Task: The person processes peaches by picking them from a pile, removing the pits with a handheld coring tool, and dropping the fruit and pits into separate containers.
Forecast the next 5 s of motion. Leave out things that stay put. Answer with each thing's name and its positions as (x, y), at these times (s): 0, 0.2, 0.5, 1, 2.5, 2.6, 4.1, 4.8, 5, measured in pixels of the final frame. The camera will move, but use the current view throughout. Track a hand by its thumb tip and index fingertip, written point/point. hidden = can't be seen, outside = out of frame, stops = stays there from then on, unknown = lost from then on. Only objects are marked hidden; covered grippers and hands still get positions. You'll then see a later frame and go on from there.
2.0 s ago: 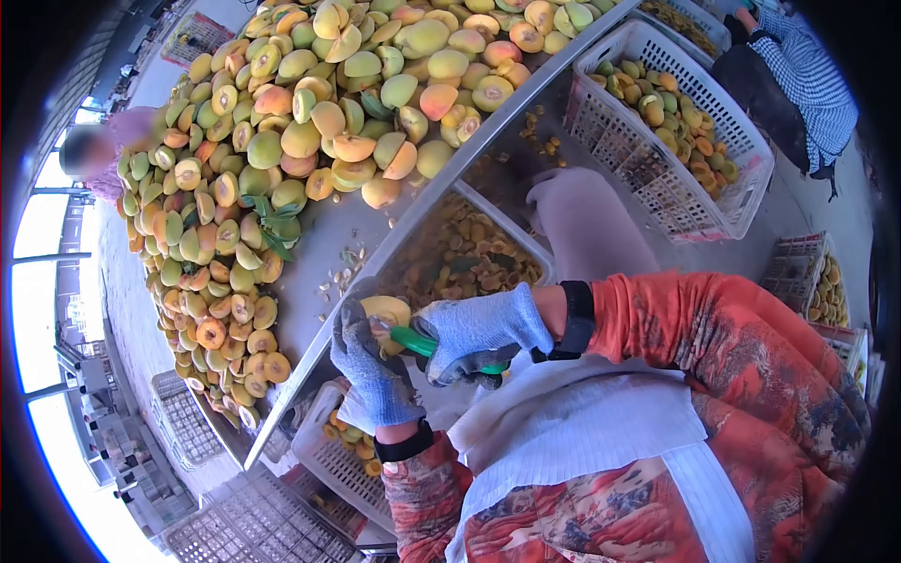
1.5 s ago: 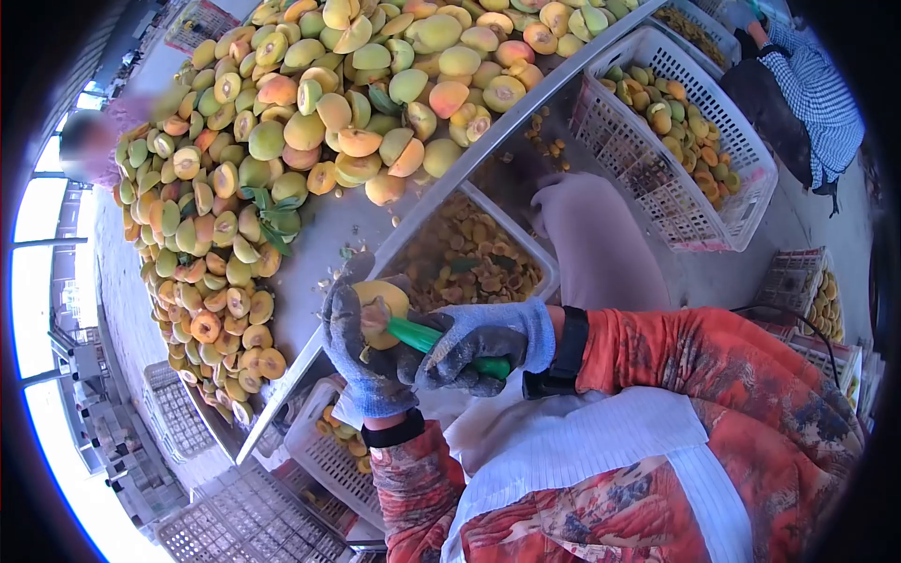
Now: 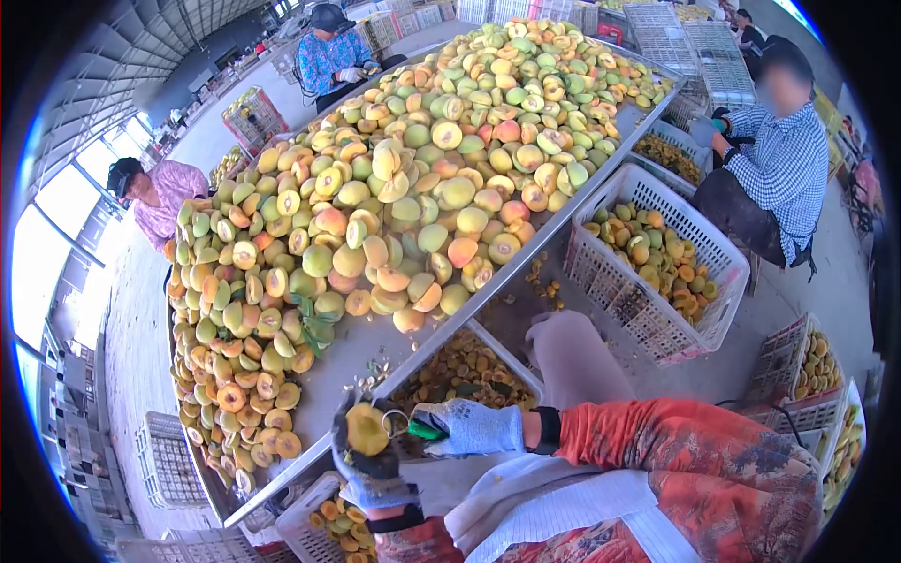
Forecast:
green-handled coring tool: (422, 429) (454, 433) (465, 393) hidden (470, 376) (469, 363) (446, 437) (429, 446) (436, 451)
left hand: (337, 427)/(349, 405) (320, 475)/(305, 464) (364, 308)/(356, 307) (382, 300)/(357, 283) (429, 361)/(410, 343) (410, 358)/(400, 340) (390, 422)/(387, 415) (387, 407)/(379, 398) (397, 399)/(401, 387)
right hand: (432, 445)/(419, 424) (464, 450)/(448, 425) (467, 413)/(463, 387) (477, 395)/(475, 377) (478, 395)/(472, 363) (477, 382)/(472, 357) (457, 453)/(444, 432) (440, 464)/(424, 454) (428, 451)/(426, 462)

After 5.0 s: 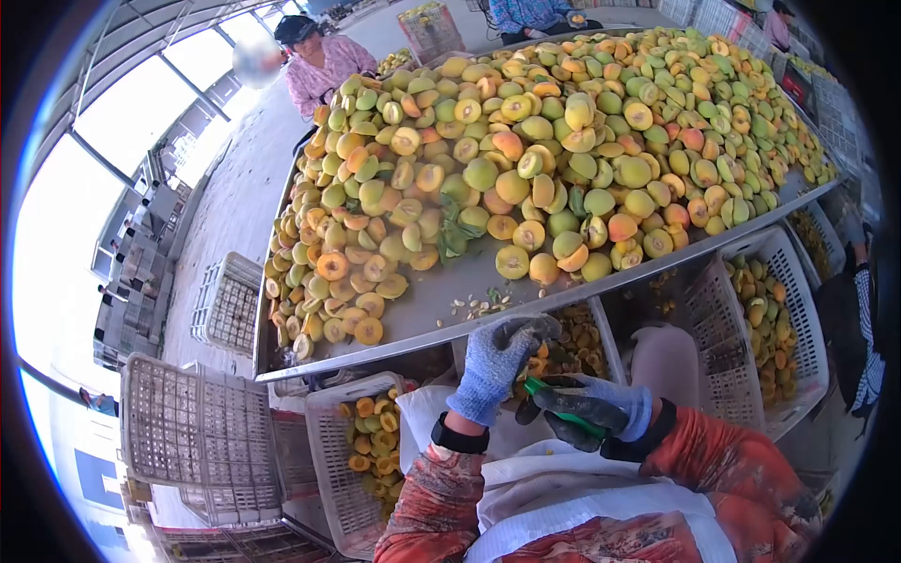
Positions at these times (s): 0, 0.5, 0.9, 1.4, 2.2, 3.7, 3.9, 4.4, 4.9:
green-handled coring tool: (549, 397) (551, 368) (588, 369) (573, 345) (556, 368) (570, 373) (562, 370) (561, 374) (581, 355)
yellow-green peach half: (512, 262) (512, 262) (518, 271) (507, 314) (539, 344) (552, 332) (546, 337) (397, 378) hidden
left hand: (531, 331)/(536, 323) (398, 345)/(397, 335) (517, 285)/(507, 251) (487, 299)/(508, 282) (523, 322)/(533, 309) (545, 311)/(545, 294) (538, 309)/(549, 303) (403, 376)/(393, 353) (539, 239)/(520, 215)
right hand: (546, 394)/(529, 404) (553, 386)/(564, 368) (587, 391)/(593, 375) (575, 367)/(581, 338) (554, 388)/(554, 372) (559, 406)/(545, 382) (558, 404)/(536, 381) (560, 392)/(573, 375) (579, 373)/(586, 360)

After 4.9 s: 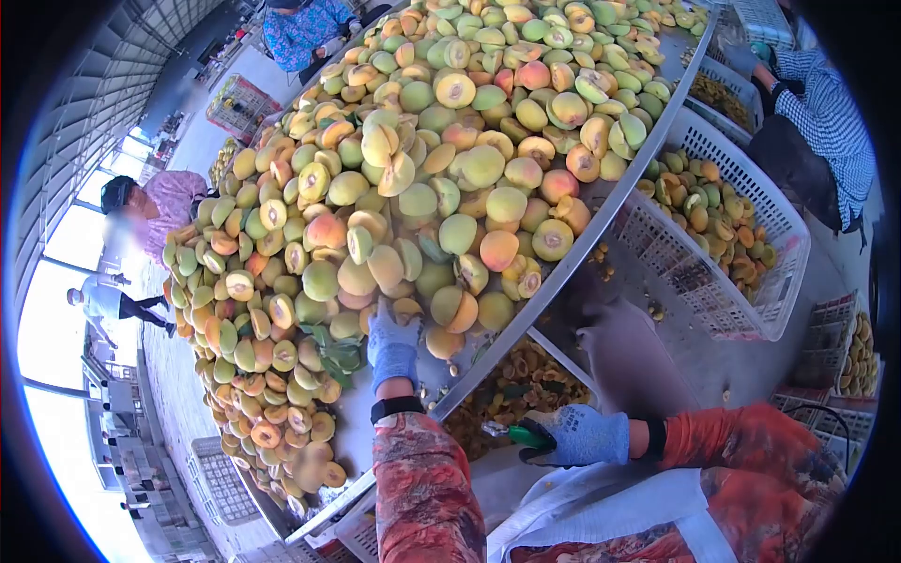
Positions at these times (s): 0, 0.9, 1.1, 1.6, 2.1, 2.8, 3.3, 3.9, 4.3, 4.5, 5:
green-handled coring tool: (522, 435) (481, 481) (488, 498) (497, 536) (491, 526) (480, 475) (491, 496) (530, 441) (481, 467) (450, 510) (453, 552)
yellow peach half: (405, 310) (448, 499) (455, 510) (465, 503) (463, 480) (425, 472) (439, 487) hidden hidden hidden hidden
orange peach half: (443, 342) (443, 342) (443, 342) (443, 342) (443, 342) (443, 342) (443, 342) (452, 346) (390, 465) (417, 479) (427, 519)
left hand: (415, 319)/(382, 303) (448, 492)/(433, 467) (428, 502)/(430, 480) (439, 499)/(441, 478) (440, 467)/(447, 452) (401, 467)/(414, 438) (404, 476)/(417, 454) (464, 352)/(437, 343) (363, 476)/(374, 439) (377, 494)/(396, 459) (400, 544)/(405, 511)
right hand: (527, 460)/(532, 431) (516, 483)/(495, 464) (511, 509)/(491, 478) outside/(498, 549) (491, 555)/(482, 539) (495, 490)/(483, 457) (516, 495)/(495, 481) (533, 464)/(528, 426) (495, 484)/(487, 451) (465, 525)/(476, 506) outside

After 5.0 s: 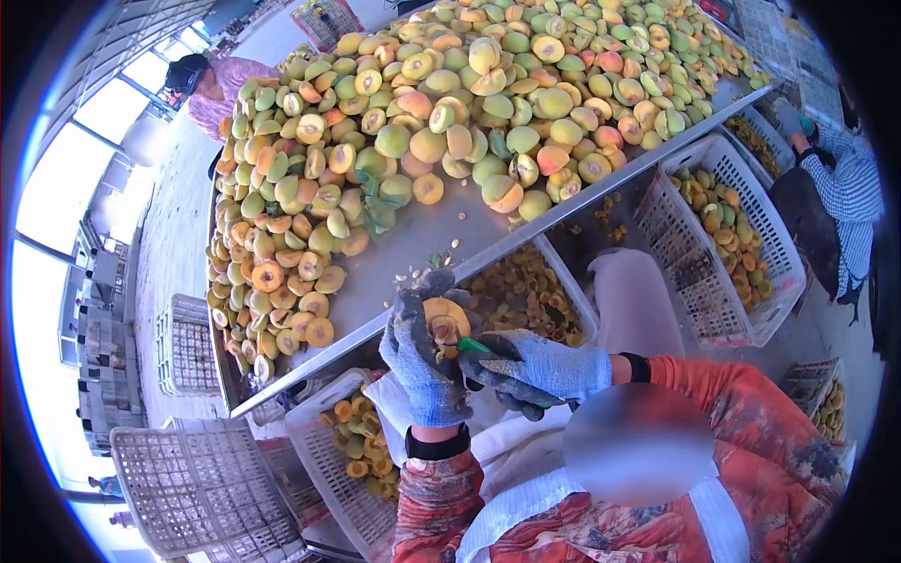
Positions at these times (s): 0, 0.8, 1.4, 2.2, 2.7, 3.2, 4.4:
green-handled coring tool: (474, 348) (516, 342) (519, 337) (528, 332) (540, 285) (501, 272) (504, 337)
orange peach half: (446, 324) (500, 310) (499, 303) (380, 353) hidden hidden hidden
yellow-green peach half: (497, 189) (497, 189) (497, 189) (497, 189) (499, 185) (448, 269) (486, 310)
left hand: (431, 305)/(440, 286) (468, 287)/(476, 280) (476, 291)/(472, 277) (342, 330)/(357, 332) (503, 179)/(492, 168) (420, 247)/(443, 245) (470, 296)/(471, 282)
right hand: (470, 363)/(478, 385) (526, 380)/(522, 361) (533, 363)/(511, 365) (536, 341)/(533, 326) (547, 308)/(552, 290) (518, 292)/(514, 255) (507, 380)/(495, 358)

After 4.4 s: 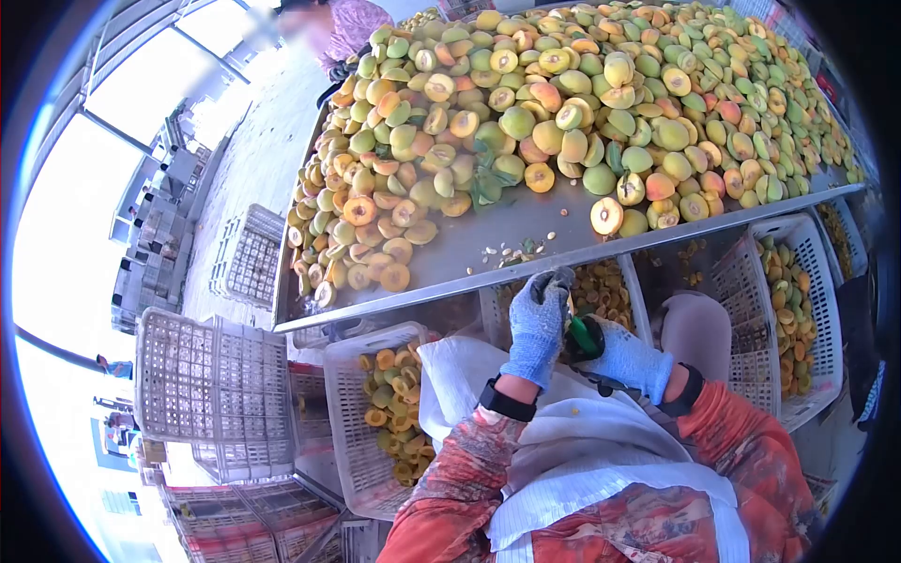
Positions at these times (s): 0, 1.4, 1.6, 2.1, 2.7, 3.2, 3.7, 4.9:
green-handled coring tool: (580, 332) (610, 324) (601, 324) (588, 319) (642, 311) (586, 306) (572, 328) (603, 344)
yellow-green peach half: (567, 304) (588, 290) (586, 289) (503, 314) hidden hidden hidden hidden
orange peach half: (607, 215) (607, 215) (607, 215) (607, 215) (600, 225) (563, 275) (558, 309) (578, 309)
left hand: (559, 286)/(563, 274) (560, 252)/(586, 254) (559, 252)/(587, 255) (496, 285)/(501, 278) (599, 236)/(612, 210) (553, 255)/(554, 245) (546, 283)/(552, 271) (566, 283)/(576, 264)
right hand: (569, 373)/(565, 349) (617, 352)/(586, 348) (605, 352)/(579, 348) (584, 341)/(602, 320) (640, 330)/(646, 306) (592, 329)/(603, 300) (589, 347)/(588, 316) (604, 379)/(582, 374)

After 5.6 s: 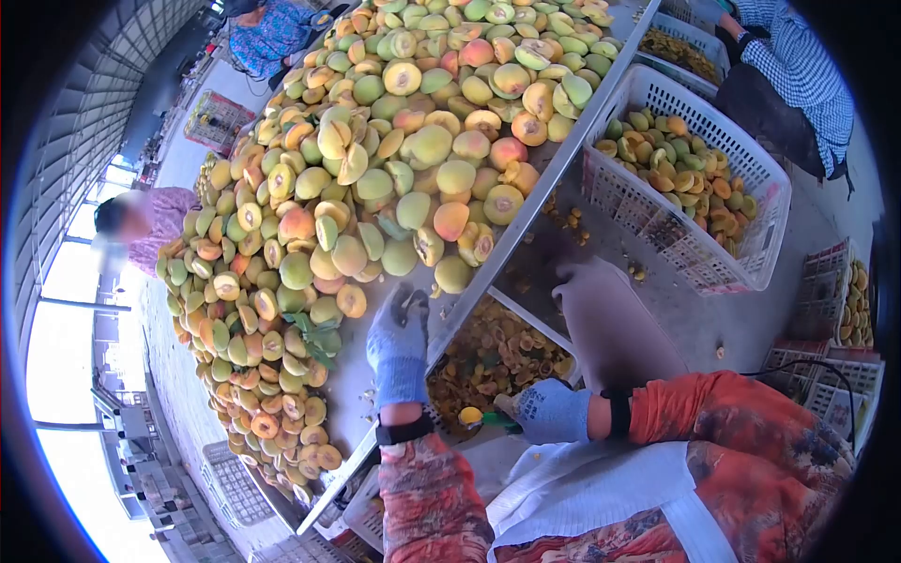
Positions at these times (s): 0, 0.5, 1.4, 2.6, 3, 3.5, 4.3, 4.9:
green-handled coring tool: (497, 418) (494, 418) (469, 450) (475, 467) (468, 471) (472, 478) (473, 473) (470, 483)
yellow-green peach half: (453, 274) (439, 334) (411, 449) (449, 478) (442, 476) (440, 483) (443, 461) (442, 452)
left hand: (417, 304)/(402, 288) (370, 368)/(357, 358) (366, 450)/(394, 428) (413, 478)/(433, 462) (405, 473)/(442, 455) (426, 494)/(422, 467) (406, 457)/(416, 441) (416, 450)/(415, 435)
right hand: (513, 427)/(510, 409) (507, 427)/(495, 404) (487, 460)/(481, 437) (505, 467)/(485, 453) (497, 468)/(480, 454) (501, 482)/(484, 464) (502, 488)/(494, 475) (496, 505)/(496, 488)

